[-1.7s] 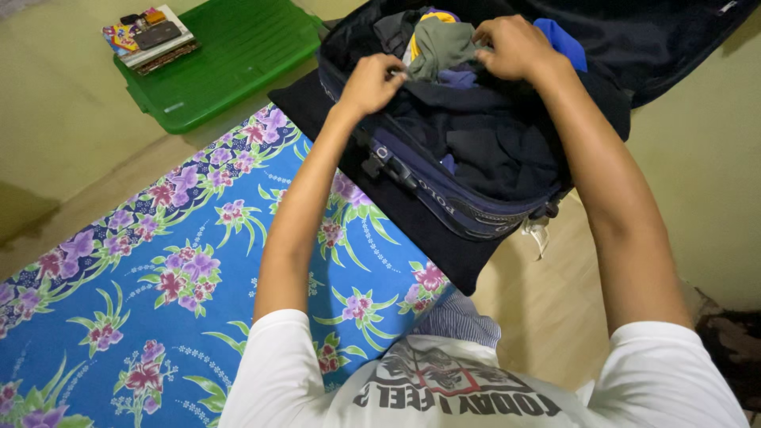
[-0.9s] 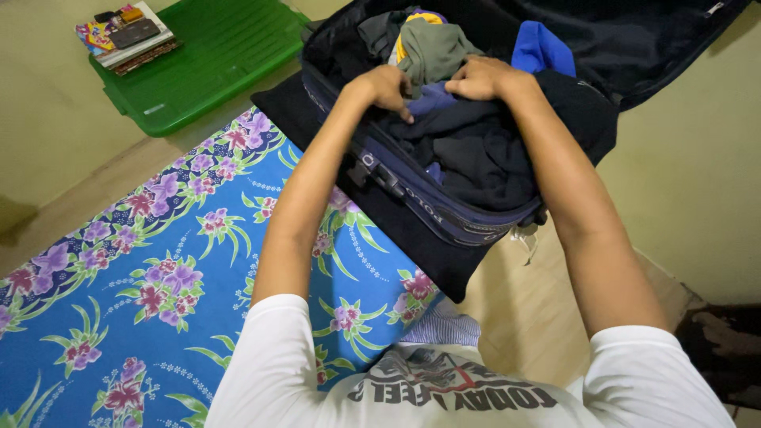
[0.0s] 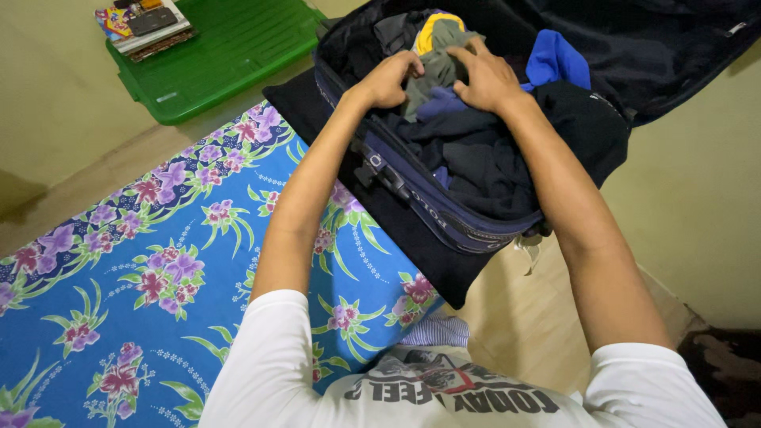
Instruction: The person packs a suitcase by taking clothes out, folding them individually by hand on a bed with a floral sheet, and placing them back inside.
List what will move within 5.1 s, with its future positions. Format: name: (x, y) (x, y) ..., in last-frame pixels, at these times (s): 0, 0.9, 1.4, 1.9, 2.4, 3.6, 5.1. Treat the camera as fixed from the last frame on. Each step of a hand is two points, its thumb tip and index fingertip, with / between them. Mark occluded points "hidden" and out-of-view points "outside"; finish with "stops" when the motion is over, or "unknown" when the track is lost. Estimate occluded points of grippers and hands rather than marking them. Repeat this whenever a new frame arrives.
olive green garment: (436, 64) (436, 52) (414, 47) (421, 52) (429, 65) outside (483, 42)
left hand: (403, 93)/(420, 70) (414, 58)/(412, 41) (357, 3)/(349, 4) (385, 37)/(373, 22) (402, 47)/(419, 50) (426, 71)/(420, 77) (422, 39)/(415, 16)
right hand: (457, 88)/(452, 51) (453, 69)/(469, 45) (454, 91)/(486, 59) (448, 90)/(483, 43) (448, 78)/(453, 30) outside (445, 72)/(458, 2)

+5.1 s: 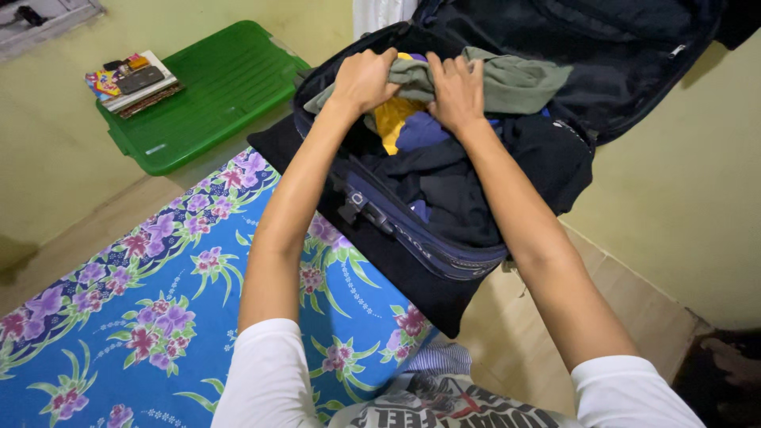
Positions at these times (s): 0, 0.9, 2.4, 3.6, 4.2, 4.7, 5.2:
olive green garment: (458, 81) (373, 107) (369, 148) (356, 160) (351, 181) (322, 225) (278, 307)
left hand: (400, 82)/(391, 62) (298, 131)/(282, 120) (267, 212)/(266, 198) (269, 253)/(268, 231) (275, 273)/(259, 260) (210, 333)/(206, 335) outside
right hand: (424, 109)/(430, 47) (435, 88)/(427, 64) (445, 124)/(434, 110) (440, 123)/(432, 109) (419, 146)/(415, 127) (387, 193)/(386, 170) (351, 259)/(339, 251)

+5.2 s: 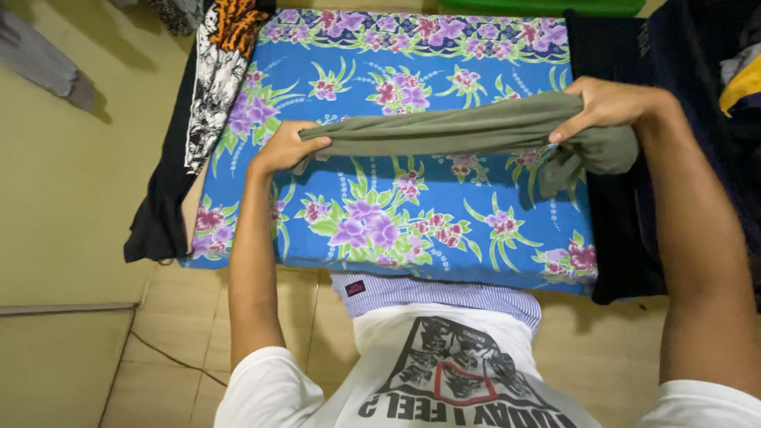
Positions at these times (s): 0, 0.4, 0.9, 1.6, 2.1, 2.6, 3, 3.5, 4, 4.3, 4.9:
olive green garment: (464, 128) (440, 151) (410, 139) (360, 121) (327, 128) (304, 139) (280, 118) (221, 61) (216, 67) (209, 61) (216, 74)
left hand: (328, 142)/(325, 145) (297, 162)/(294, 156) (291, 170)/(288, 165) (261, 179)/(250, 172) (232, 194)/(222, 195) (226, 211)/(217, 209) (212, 198)/(198, 198) (169, 156)/(144, 151) (185, 146)/(159, 142) (185, 131)/(144, 116) (203, 152)/(163, 134)
right hand: (554, 140)/(544, 130) (552, 177)/(517, 150) (513, 143)/(492, 114) (450, 94)/(441, 74) (417, 100)/(401, 73) (387, 100)/(360, 68) (360, 59)/(333, 47) outside (253, 3)/outside (250, 5)/outside (234, 13)/outside

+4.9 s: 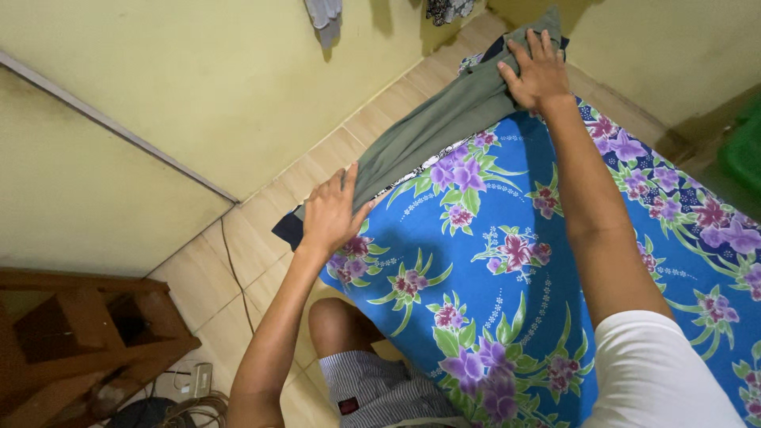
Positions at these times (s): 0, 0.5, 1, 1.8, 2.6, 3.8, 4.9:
left hand: (372, 203)/(351, 163) (385, 215)/(357, 157) (385, 216)/(354, 158) (386, 220)/(352, 169) (495, 300)/(494, 276) (627, 368)/(629, 361) outside
right hand: (501, 66)/(511, 38) (497, 68)/(510, 41) (502, 102)/(530, 69) (547, 269)/(562, 248) (657, 407)/(670, 401) outside outside

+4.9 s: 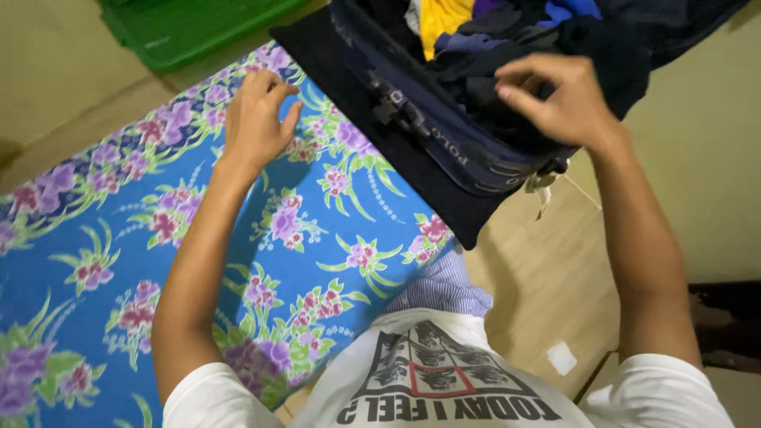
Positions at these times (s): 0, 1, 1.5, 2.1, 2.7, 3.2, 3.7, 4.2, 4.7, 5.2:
dark gray garment: hidden (461, 34) (453, 4) outside outside outside outside outside outside outside
left hand: (298, 106)/(293, 95) (445, 52)/(447, 23) (460, 33)/outside outside outside (459, 7)/(427, 7) (459, 37)/outside outside outside (423, 48)/(421, 14)
right hand: (501, 97)/(503, 80) (483, 42)/(464, 21) outside (466, 9)/outside outside outside outside outside outside (467, 27)/outside

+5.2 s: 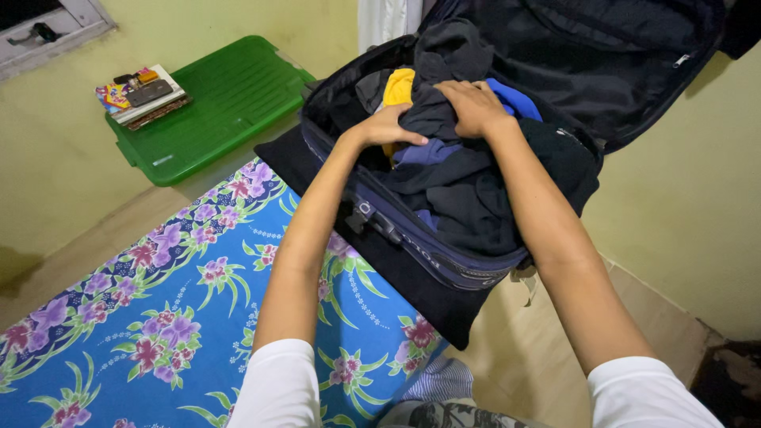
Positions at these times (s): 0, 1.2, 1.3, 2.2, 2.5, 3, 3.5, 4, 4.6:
dark gray garment: (440, 81) (413, 98) (413, 100) (369, 145) (352, 159) (333, 172) (299, 197) (251, 247) (235, 293)
left hand: (423, 144)/(417, 113) (348, 129)/(356, 101) (338, 112)/(348, 95) (262, 191)/(263, 181) (247, 217)/(252, 195) (227, 252)/(224, 231) (175, 300)/(161, 261) (109, 340)/(98, 321) (113, 383)/(93, 369)
right hand: (461, 122)/(435, 86) (422, 127)/(418, 104) (424, 129)/(422, 105) (439, 121)/(427, 109) (426, 126)/(425, 116) (426, 119)/(430, 110) (396, 160)/(386, 136) (373, 215)/(335, 194) (343, 229)/(319, 210)

